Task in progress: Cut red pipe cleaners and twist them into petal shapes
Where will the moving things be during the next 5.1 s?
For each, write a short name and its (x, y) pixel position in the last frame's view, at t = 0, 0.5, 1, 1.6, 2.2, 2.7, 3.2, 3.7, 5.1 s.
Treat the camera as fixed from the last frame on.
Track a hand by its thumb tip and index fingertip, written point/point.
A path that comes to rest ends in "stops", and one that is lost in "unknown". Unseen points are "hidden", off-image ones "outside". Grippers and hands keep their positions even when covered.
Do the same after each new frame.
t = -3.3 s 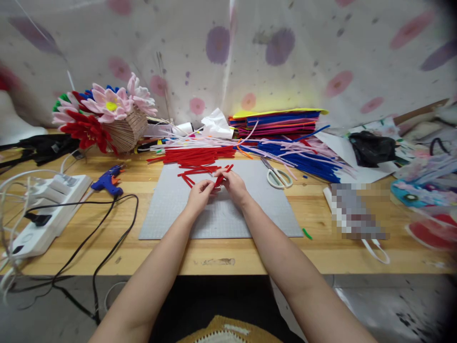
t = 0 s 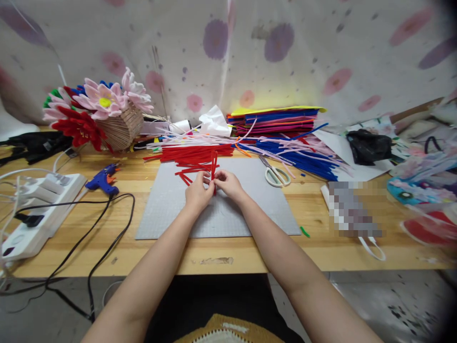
twisted red pipe cleaner piece: (213, 175) (213, 176) (219, 182) (222, 180) (218, 171) (215, 174) (215, 174) (206, 172) (194, 171)
bent red pipe cleaner: (183, 176) (183, 176) (183, 176) (183, 176) (183, 176) (183, 176) (183, 176) (183, 176) (211, 167)
left hand: (213, 182)/(210, 177) (211, 180)/(210, 185) (217, 187)/(218, 188) (224, 186)/(220, 189) (219, 175)/(220, 179) (217, 175)/(216, 183) (216, 176)/(216, 182) (206, 174)/(209, 181) (196, 173)/(200, 172)
right hand: (213, 181)/(214, 179) (217, 179)/(218, 180) (213, 174)/(212, 176) (220, 169)/(220, 169) (217, 163)/(219, 168) (211, 169)/(211, 173) (211, 161)/(210, 168) (196, 165)/(201, 172) (212, 168)/(215, 159)

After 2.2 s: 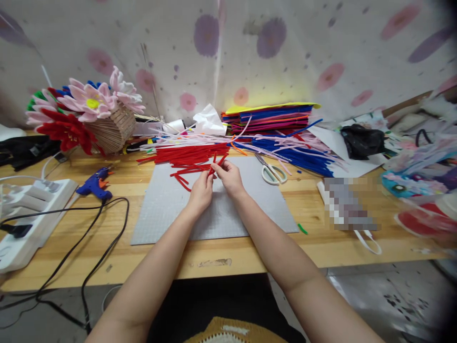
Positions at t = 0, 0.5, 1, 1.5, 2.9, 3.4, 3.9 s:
twisted red pipe cleaner piece: (214, 171) (211, 175) (211, 174) (201, 173) (189, 172) (198, 174) (202, 177)
bent red pipe cleaner: (179, 178) (179, 178) (179, 178) (179, 178) (206, 167) (222, 161) (217, 162)
left hand: (214, 175)/(216, 179) (212, 175)/(212, 184) (212, 176)/(212, 183) (201, 175)/(204, 182) (190, 174)/(195, 173) (199, 175)/(201, 180) (201, 179)/(202, 185)
right hand: (212, 163)/(214, 168) (207, 170)/(206, 174) (206, 162)/(205, 169) (191, 166)/(196, 173) (207, 168)/(210, 159) (226, 161)/(233, 157) (218, 160)/(225, 157)

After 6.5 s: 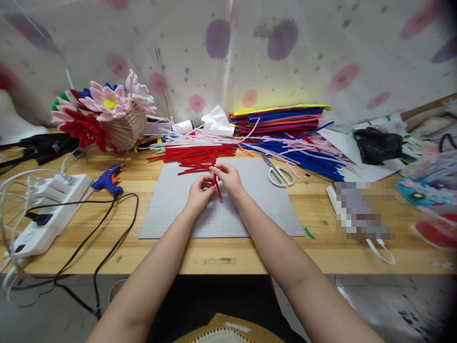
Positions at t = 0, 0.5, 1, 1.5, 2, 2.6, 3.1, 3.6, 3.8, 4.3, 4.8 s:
twisted red pipe cleaner piece: (216, 179) (204, 185) (198, 189) (202, 186) (199, 187) (218, 179) (226, 177) (224, 182) (223, 170) (224, 165) (220, 166)
left hand: (217, 187)/(214, 180) (204, 174)/(201, 178) (198, 172)/(196, 176) (201, 174)/(207, 174) (200, 174)/(202, 175) (219, 183)/(221, 189) (225, 184)/(222, 188) (222, 178)/(225, 180) (223, 174)/(225, 177) (222, 172)/(228, 179) (219, 168)/(218, 171)
right hand: (211, 168)/(213, 170) (204, 175)/(207, 174) (201, 183)/(202, 190) (205, 180)/(207, 186) (201, 184)/(205, 191) (215, 168)/(213, 176) (225, 166)/(226, 172) (226, 158)/(224, 167) (227, 152)/(223, 163) (226, 152)/(227, 155) (221, 146)/(219, 155)

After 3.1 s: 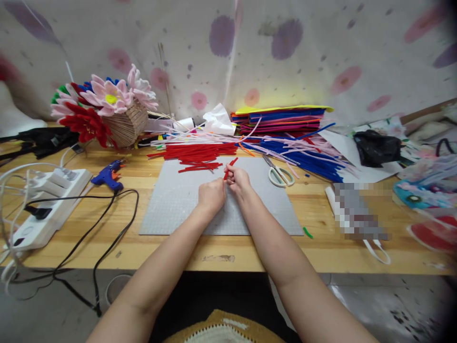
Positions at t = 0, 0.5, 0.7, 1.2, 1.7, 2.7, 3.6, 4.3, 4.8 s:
twisted red pipe cleaner piece: (226, 175) (224, 180) (224, 168) (225, 164) (220, 164) (223, 170) (210, 179) (209, 183) (209, 177)
left hand: (225, 182)/(222, 186) (223, 177)/(226, 179) (224, 172)/(226, 176) (223, 170)/(228, 177) (220, 166)/(219, 169) (220, 169)/(216, 174) (213, 172)/(217, 175) (212, 171)/(215, 173) (210, 173)/(212, 174)
right hand: (226, 164)/(227, 170) (227, 157)/(225, 166) (228, 150)/(224, 161) (227, 151)/(228, 153) (222, 145)/(219, 153) unknown

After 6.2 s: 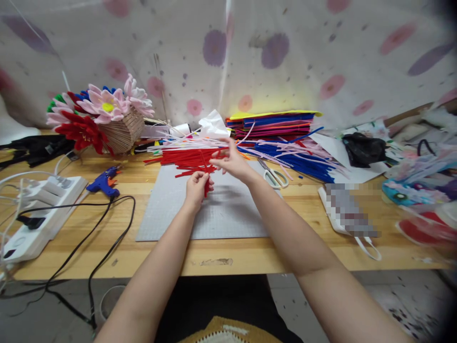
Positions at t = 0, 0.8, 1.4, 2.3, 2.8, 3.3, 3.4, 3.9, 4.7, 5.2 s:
left hand: (209, 173)/(207, 177) (215, 176)/(212, 180) (211, 173)/(209, 174) (201, 169)/(199, 173) (201, 170)/(202, 165) (208, 178)/(210, 176) (210, 178)/(210, 176) (208, 175)/(205, 177) (204, 172)/(207, 170) (205, 171)/(215, 173)
right hand: (211, 162)/(214, 150) (213, 172)/(216, 173) (216, 166)/(213, 164) (201, 183)/(201, 184) (208, 187)/(207, 186) (211, 182)/(208, 180) (211, 182)/(208, 181) (206, 183)/(205, 184) (202, 181)/(201, 184) (204, 183)/(204, 187)

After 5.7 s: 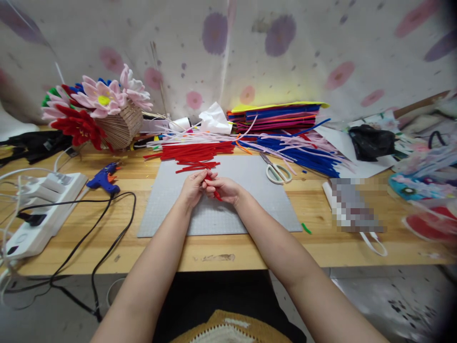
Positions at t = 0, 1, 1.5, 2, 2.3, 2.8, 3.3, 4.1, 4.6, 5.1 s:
twisted red pipe cleaner piece: (213, 186) (205, 178) (203, 179) (209, 179) (210, 181) (218, 182) (218, 180) (220, 175) (221, 174) (216, 177)
left hand: (208, 169)/(211, 174) (203, 167)/(206, 167) (200, 169)/(199, 172) (208, 169)/(212, 171) (214, 172)/(215, 176) (221, 180)/(224, 182) (217, 181)/(224, 180) (223, 187)/(213, 181) (217, 181)/(216, 180) (213, 176)/(215, 180)
right hand: (203, 181)/(205, 186) (202, 177)/(205, 182) (198, 179)/(201, 187) (203, 177)/(207, 184) (218, 168)/(216, 172) (216, 170)/(215, 174) (214, 175)/(212, 178) (216, 171)/(217, 176) (218, 172)/(219, 176) (212, 174)/(213, 177)

